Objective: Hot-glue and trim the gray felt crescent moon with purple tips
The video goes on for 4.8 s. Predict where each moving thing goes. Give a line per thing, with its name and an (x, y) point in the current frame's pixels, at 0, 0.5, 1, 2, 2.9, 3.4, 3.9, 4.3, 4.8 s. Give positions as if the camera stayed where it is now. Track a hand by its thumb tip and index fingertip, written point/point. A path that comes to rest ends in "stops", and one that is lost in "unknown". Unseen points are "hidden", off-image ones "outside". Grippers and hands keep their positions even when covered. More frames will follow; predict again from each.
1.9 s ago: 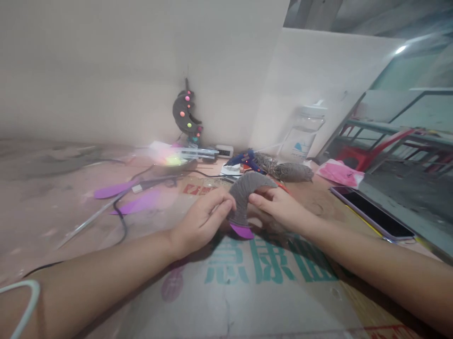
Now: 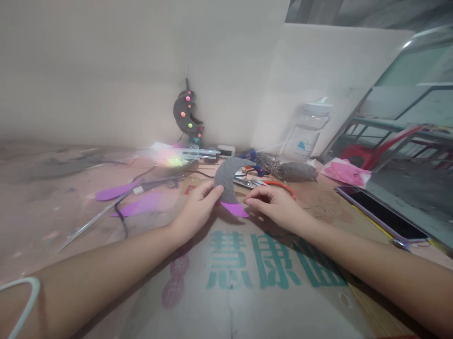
gray crescent moon with purple tip: (225, 181) (225, 182) (230, 183) (234, 178) (225, 172) (224, 171) (229, 172) (233, 176) (234, 177)
loose gray yarn strand: (243, 200) hidden hidden (245, 199) (251, 208) (259, 195) (267, 181) (242, 200) (243, 202)
left hand: (226, 187)/(229, 195) (227, 187)/(230, 194) (230, 189)/(231, 198) (233, 206)/(238, 191) (222, 198)/(229, 183) (221, 197)/(227, 182) (225, 201)/(233, 187) (227, 203)/(237, 190) (227, 204)/(238, 192)
right hand: (245, 201)/(246, 206) (251, 194)/(243, 192) (236, 212)/(235, 211) (242, 206)/(239, 206) (259, 209)/(253, 210) unknown

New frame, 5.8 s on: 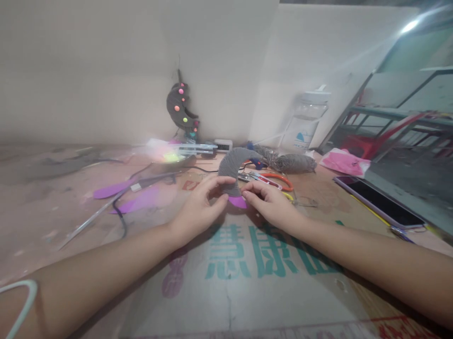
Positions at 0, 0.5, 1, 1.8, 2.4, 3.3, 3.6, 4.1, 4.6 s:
gray crescent moon with purple tip: (229, 170) (233, 172) (238, 169) (238, 174) (236, 173) (240, 171) (239, 172) (243, 168) (238, 171)
left hand: (224, 196)/(233, 183) (225, 201)/(238, 187) (233, 192)/(231, 187) (233, 198)/(235, 181) (230, 198)/(235, 181) (223, 181)/(228, 180) (223, 181)/(224, 174) (251, 253)/(254, 250) (228, 177)/(225, 162)
right hand: (243, 194)/(241, 198) (240, 198)/(240, 199) (244, 191)/(247, 196) (241, 195)/(246, 201) (241, 196)/(244, 202) (243, 192)/(248, 198) (243, 192)/(248, 198) (249, 186)/(252, 192) (245, 191)/(249, 195)

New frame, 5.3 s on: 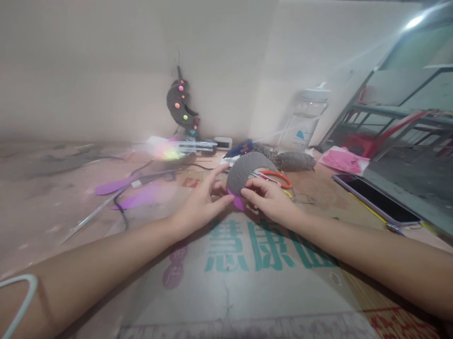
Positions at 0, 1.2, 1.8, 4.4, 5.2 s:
gray crescent moon with purple tip: (239, 174) (225, 167) (216, 167) (201, 176) (203, 177)
loose gray yarn strand: hidden (240, 189) hidden (258, 264) (296, 206)
left hand: (235, 196)/(229, 167) (229, 181)/(224, 192) (233, 189)/(228, 182) (222, 176)/(215, 194) (221, 178)/(216, 196)
right hand: (240, 191)/(246, 198) (246, 188)/(240, 189) (241, 199)/(246, 201) (296, 170)/(315, 178) (339, 110)/(326, 122)

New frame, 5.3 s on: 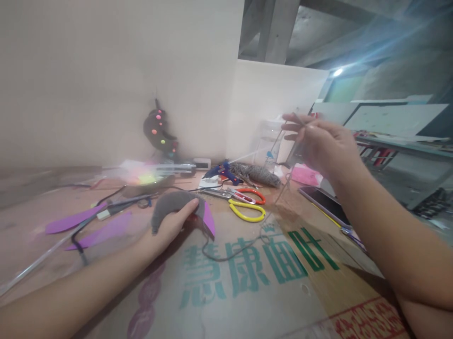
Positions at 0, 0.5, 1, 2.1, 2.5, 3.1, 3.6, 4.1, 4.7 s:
gray crescent moon with purple tip: (180, 201) (182, 200) (187, 192) (184, 192) (183, 188) stops
blue hot glue gun: (222, 170) (222, 170) (222, 171) (237, 192) (233, 215) stops
loose gray yarn strand: (273, 207) (255, 242) (251, 255) stops
left hand: (198, 201)/(194, 220) (197, 202)/(193, 219) (193, 193)/(186, 215) (195, 196)/(192, 213) (190, 193)/(190, 211) (192, 194)/(193, 208) stops
right hand: (303, 131)/(299, 143) (261, 206)/(263, 216) (234, 177)/(233, 171) (230, 204)/(233, 205) (227, 224)/(232, 220) (227, 226)/(239, 221) stops

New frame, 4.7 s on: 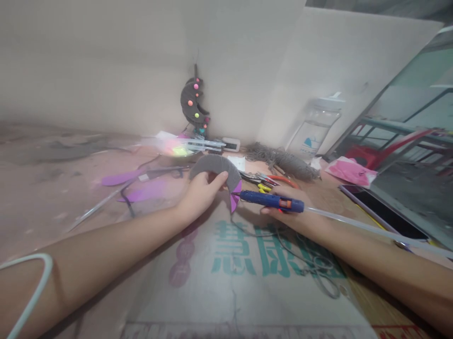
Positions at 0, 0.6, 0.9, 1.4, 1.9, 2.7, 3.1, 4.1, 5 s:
blue hot glue gun: (271, 201) (273, 197) (274, 195) (276, 192) (277, 189) (281, 182) (277, 145) (252, 151) (252, 151)
loose gray yarn strand: (285, 245) (285, 245) (285, 245) (285, 245) (285, 245) (285, 245) (285, 245) (285, 245) (266, 213)
right hand: (258, 208)/(270, 205) (260, 204)/(273, 204) (261, 201)/(274, 203) (265, 198)/(267, 194) (267, 195)/(268, 191) (270, 185)/(272, 187) (272, 149)/(269, 162) (259, 167)/(261, 174) (262, 196)/(260, 202)

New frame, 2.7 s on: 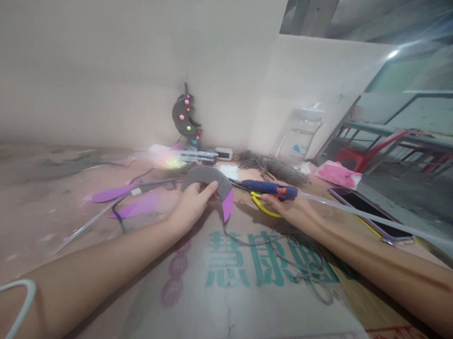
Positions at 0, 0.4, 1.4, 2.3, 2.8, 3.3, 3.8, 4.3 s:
gray crescent moon with purple tip: (211, 176) (210, 176) (211, 175) (211, 175) (213, 176) (218, 180) (221, 182) (224, 184)
blue hot glue gun: (270, 189) (264, 155) (241, 161) stops
loose gray yarn strand: (276, 250) (276, 250) (276, 250) (258, 221) (242, 218) (240, 215) (244, 206) (244, 205)
left hand: (218, 182)/(216, 196) (218, 182)/(215, 198) (219, 184)/(217, 198) (217, 181)/(217, 197) (220, 183)/(218, 199) (226, 191)/(222, 198) (228, 192)/(225, 201) (229, 191)/(225, 207)
right hand: (261, 192)/(263, 194) (260, 158)/(259, 170) (250, 175)/(253, 182) (252, 204)/(251, 210) (240, 220)/(246, 211) (242, 215)/(239, 220) (246, 205)/(246, 211) (246, 205)/(246, 210)

